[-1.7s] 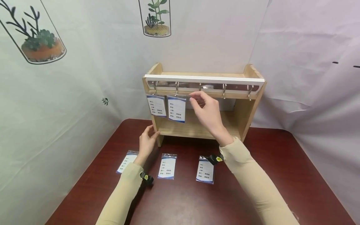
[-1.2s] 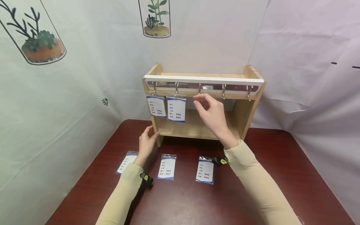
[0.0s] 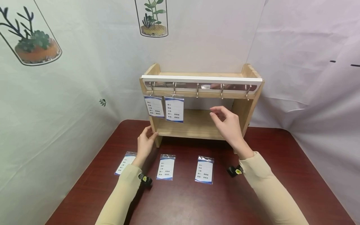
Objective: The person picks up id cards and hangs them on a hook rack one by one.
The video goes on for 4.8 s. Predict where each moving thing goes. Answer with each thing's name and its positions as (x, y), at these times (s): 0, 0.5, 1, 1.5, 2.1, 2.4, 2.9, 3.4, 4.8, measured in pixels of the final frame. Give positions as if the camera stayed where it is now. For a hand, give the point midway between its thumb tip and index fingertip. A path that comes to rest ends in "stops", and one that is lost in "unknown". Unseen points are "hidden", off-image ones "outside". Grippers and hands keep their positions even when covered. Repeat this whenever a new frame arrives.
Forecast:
right hand: (209, 111) (212, 118) (214, 125) (215, 131) (214, 138) (214, 142) (215, 147) (215, 153) (211, 160)

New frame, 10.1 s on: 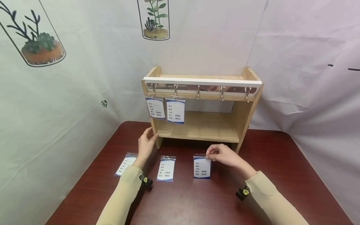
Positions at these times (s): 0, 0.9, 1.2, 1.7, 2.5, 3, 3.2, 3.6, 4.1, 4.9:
blue and white ID card in clear sleeve: (202, 166) (200, 145) (198, 137) (197, 127) (195, 115) (195, 113) (195, 113) (196, 114) (196, 114) (200, 112)
right hand: (205, 158) (201, 136) (201, 128) (200, 117) (200, 104) (199, 101) (199, 100) stops

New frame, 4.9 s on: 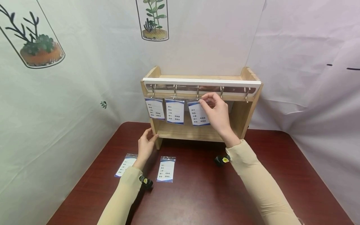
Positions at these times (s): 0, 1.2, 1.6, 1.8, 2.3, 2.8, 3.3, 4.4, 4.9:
right hand: (199, 98) (199, 98) (199, 98) (198, 98) (199, 99) (200, 99) (204, 102) (240, 111) (253, 114)

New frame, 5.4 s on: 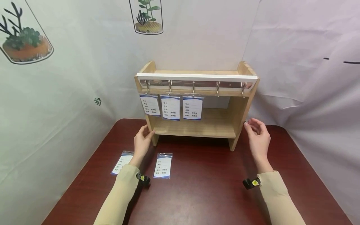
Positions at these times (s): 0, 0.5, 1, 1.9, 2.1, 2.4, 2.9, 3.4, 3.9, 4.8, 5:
left hand: (148, 129) (148, 128) (148, 128) (148, 128) (148, 128) (147, 131) (148, 141) (154, 150) (157, 154) (157, 160) (158, 159)
right hand: (248, 122) (242, 130) (237, 131) (234, 132) stops

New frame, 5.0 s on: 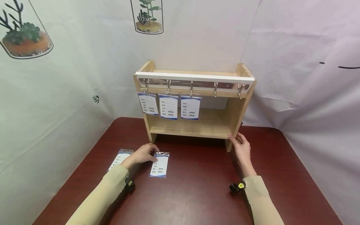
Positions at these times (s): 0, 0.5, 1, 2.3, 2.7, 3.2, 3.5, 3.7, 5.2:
blue and white ID card in clear sleeve: (160, 165) (161, 165) (168, 164) (194, 161) (197, 158) (202, 151) (204, 143) (206, 138) (215, 110)
left hand: (154, 158) (157, 157) (163, 155) (189, 149) (192, 148) (197, 140) (199, 132) (201, 127) (210, 96)

